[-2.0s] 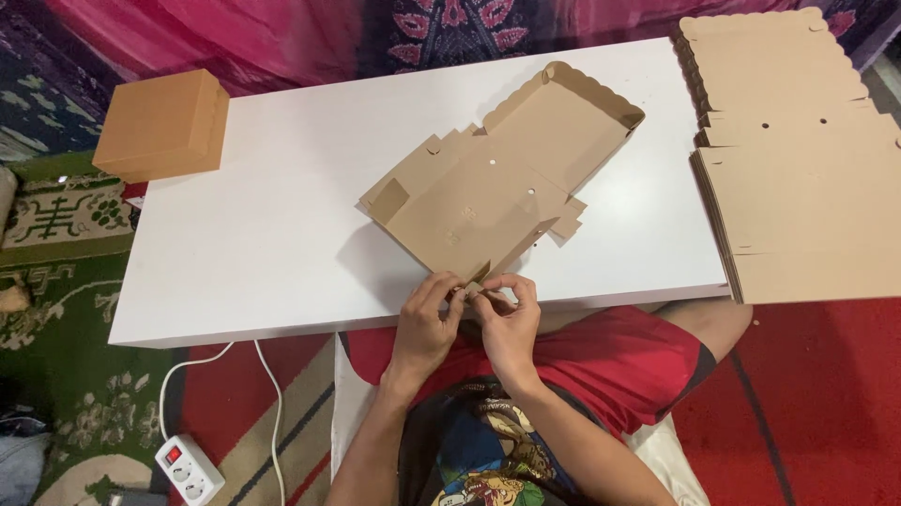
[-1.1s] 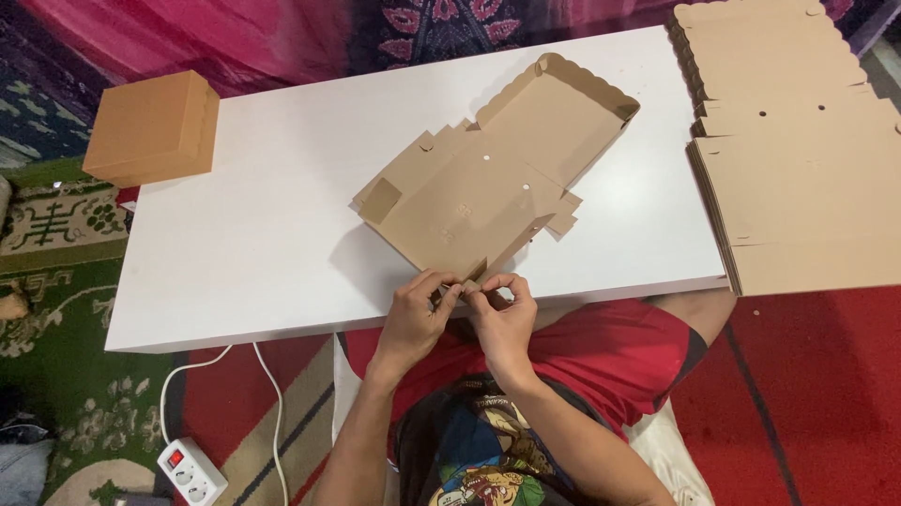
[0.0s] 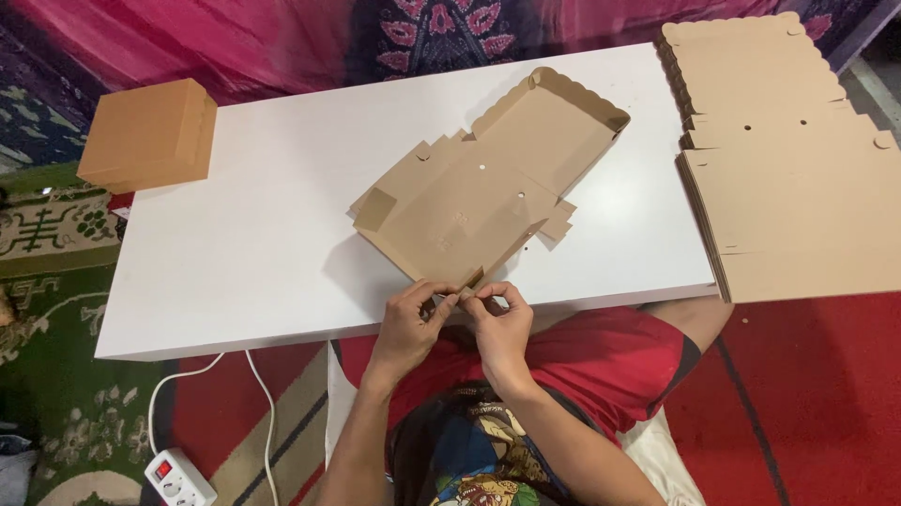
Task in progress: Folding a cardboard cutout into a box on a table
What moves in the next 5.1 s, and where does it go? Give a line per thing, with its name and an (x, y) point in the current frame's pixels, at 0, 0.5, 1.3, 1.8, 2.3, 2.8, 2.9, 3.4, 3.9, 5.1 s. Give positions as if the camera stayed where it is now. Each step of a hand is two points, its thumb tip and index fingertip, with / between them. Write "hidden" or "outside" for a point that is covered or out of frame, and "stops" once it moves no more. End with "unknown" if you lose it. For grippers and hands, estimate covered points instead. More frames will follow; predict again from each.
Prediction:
brown cardboard box cutout with scalloped lid: (494, 187) (495, 192) (491, 198) (526, 225) (529, 231) (528, 233) (526, 233) (528, 234) (530, 230) (535, 237)
left hand: (456, 291)/(458, 292) (472, 315)/(457, 296) (458, 323)/(443, 308) (437, 346)/(440, 322) (444, 337)/(443, 322) (445, 334)/(442, 324) (445, 333)/(444, 323) (442, 329)/(446, 321) (437, 331)/(440, 309) (472, 352)/(469, 340)
right hand: (459, 299)/(471, 296) (476, 310)/(473, 301) (441, 292)/(445, 300) (444, 311)/(443, 318) (446, 306)/(438, 311) (446, 303)/(438, 312) (445, 302)/(436, 311) (445, 304)/(439, 307) (445, 297)/(448, 299) (605, 253)/(624, 236)

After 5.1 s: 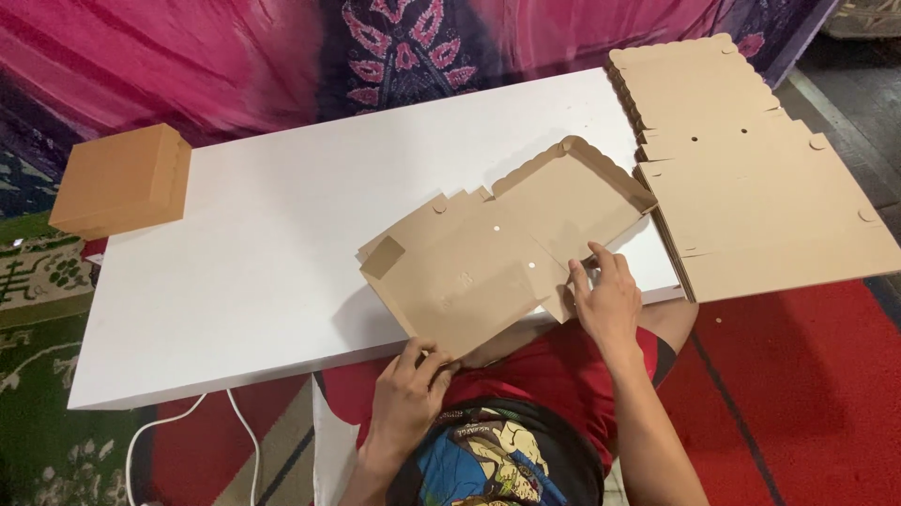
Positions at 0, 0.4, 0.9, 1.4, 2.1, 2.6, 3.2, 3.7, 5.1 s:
brown cardboard box cutout with scalloped lid: (507, 253) (476, 217) (479, 218) (467, 209) (469, 215) (457, 221) stops
left hand: (454, 370)/(450, 358) (521, 408)/(508, 334) (367, 281)/(354, 266) (406, 316)/(384, 281) (439, 344)/(440, 317) (461, 355)/(450, 330) (462, 358)/(451, 334) (464, 363)/(449, 334) (475, 335)/(463, 317)
right hand: (575, 263)/(591, 246) (577, 274)/(577, 256) (457, 363)/(463, 323) (495, 342)/(515, 299) (478, 337)/(475, 325) (489, 331)/(487, 323) (492, 331)/(490, 325) (488, 327)/(485, 324) (486, 328)/(481, 326)

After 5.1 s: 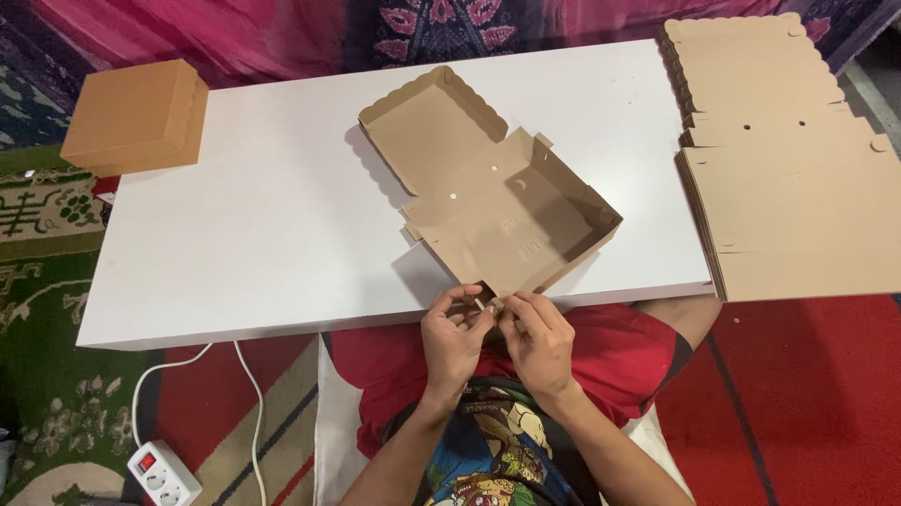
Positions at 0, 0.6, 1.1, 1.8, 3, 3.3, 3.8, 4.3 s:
left hand: (492, 311)/(481, 292) (495, 308)/(482, 290) (496, 307)/(482, 289) (497, 307)/(482, 290) (491, 304)/(480, 289) (493, 312)/(487, 272) (499, 315)/(499, 287) (502, 313)/(500, 289)
right hand: (506, 306)/(502, 304) (509, 308)/(505, 304) (508, 309)/(503, 303) (511, 312)/(504, 304) (530, 292)/(518, 286) (531, 282)/(520, 272) (512, 297)/(505, 295) (515, 298)/(506, 294)

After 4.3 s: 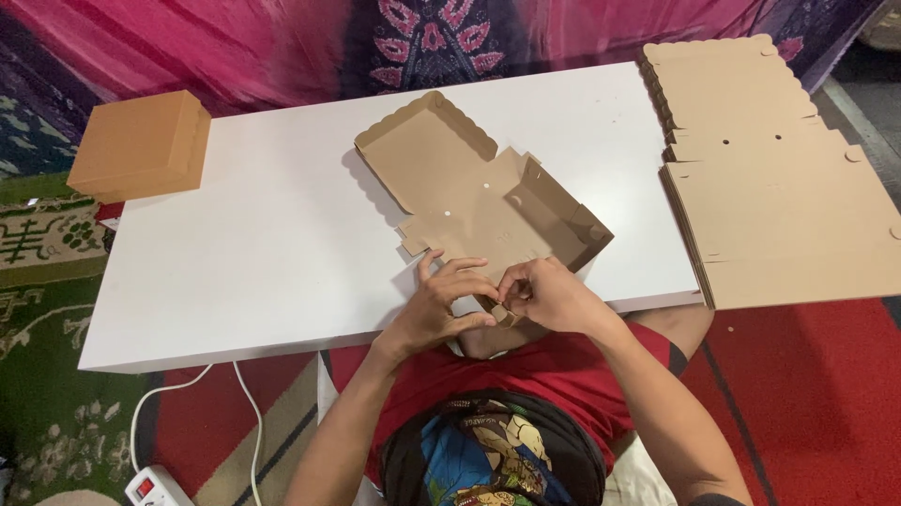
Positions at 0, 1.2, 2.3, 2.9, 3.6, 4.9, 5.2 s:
right hand: (512, 309)/(504, 306) (514, 314)/(510, 288) (510, 314)/(514, 286) (513, 313)/(516, 286) (514, 309)/(515, 283) (512, 316)/(512, 297) (513, 316)/(511, 300)

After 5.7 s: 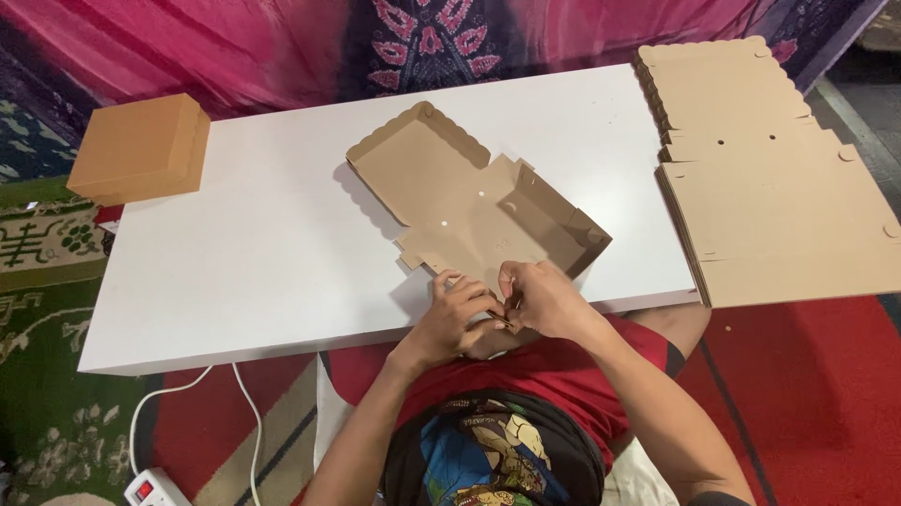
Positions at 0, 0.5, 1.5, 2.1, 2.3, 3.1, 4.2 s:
brown cardboard box cutout with scalloped lid: (469, 215) (468, 235) (466, 241) stops
left hand: (505, 324)/(498, 318) (501, 365)/(471, 351) (466, 334)/(436, 309) (410, 274)/(373, 265) (420, 266)/(371, 253) (406, 288)/(396, 246) (414, 282)/(416, 224)
right hand: (509, 320)/(506, 302) (506, 352)/(499, 339) (556, 277)/(562, 259) (540, 276)/(570, 254) (529, 248)/(561, 233) (526, 268)/(532, 222) (516, 257)/(526, 214)

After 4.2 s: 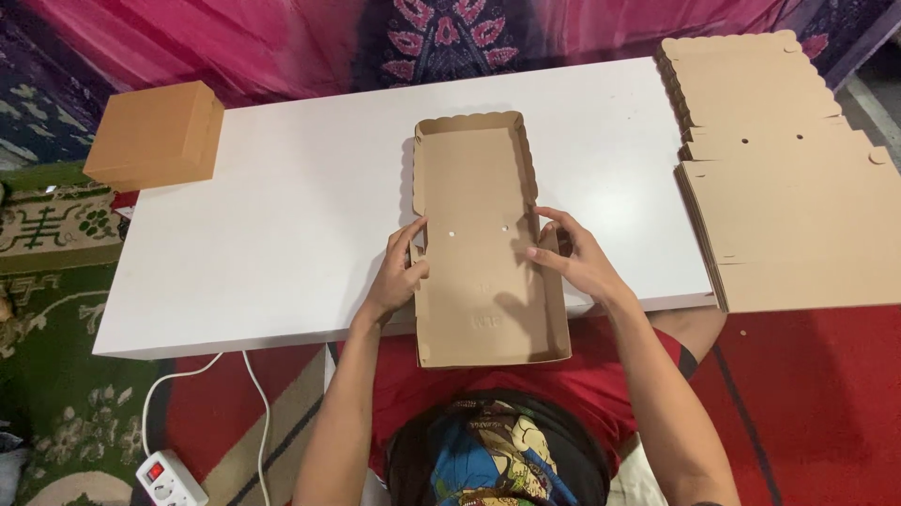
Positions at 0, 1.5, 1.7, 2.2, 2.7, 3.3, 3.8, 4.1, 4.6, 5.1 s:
brown cardboard box cutout with scalloped lid: (480, 239) (480, 241) (480, 244) (481, 249) (484, 251) (492, 262) stops
left hand: (423, 277)/(428, 218) (419, 268)/(414, 227) (424, 266)/(403, 221) (427, 249)/(419, 235) (426, 238)/(425, 241) (445, 229)/(438, 240) (453, 226)/(438, 208) (452, 229)/(453, 225) (444, 235)/(447, 230) (458, 240)/(454, 233)
right hand: (528, 255)/(539, 211) (529, 252)/(547, 235) (532, 250)/(558, 230) (533, 247)/(547, 221) (538, 236)/(541, 237) (552, 251)/(553, 266) (565, 254)/(595, 236) (566, 256)/(568, 233) (568, 263)/(561, 256) (563, 262)/(560, 258)

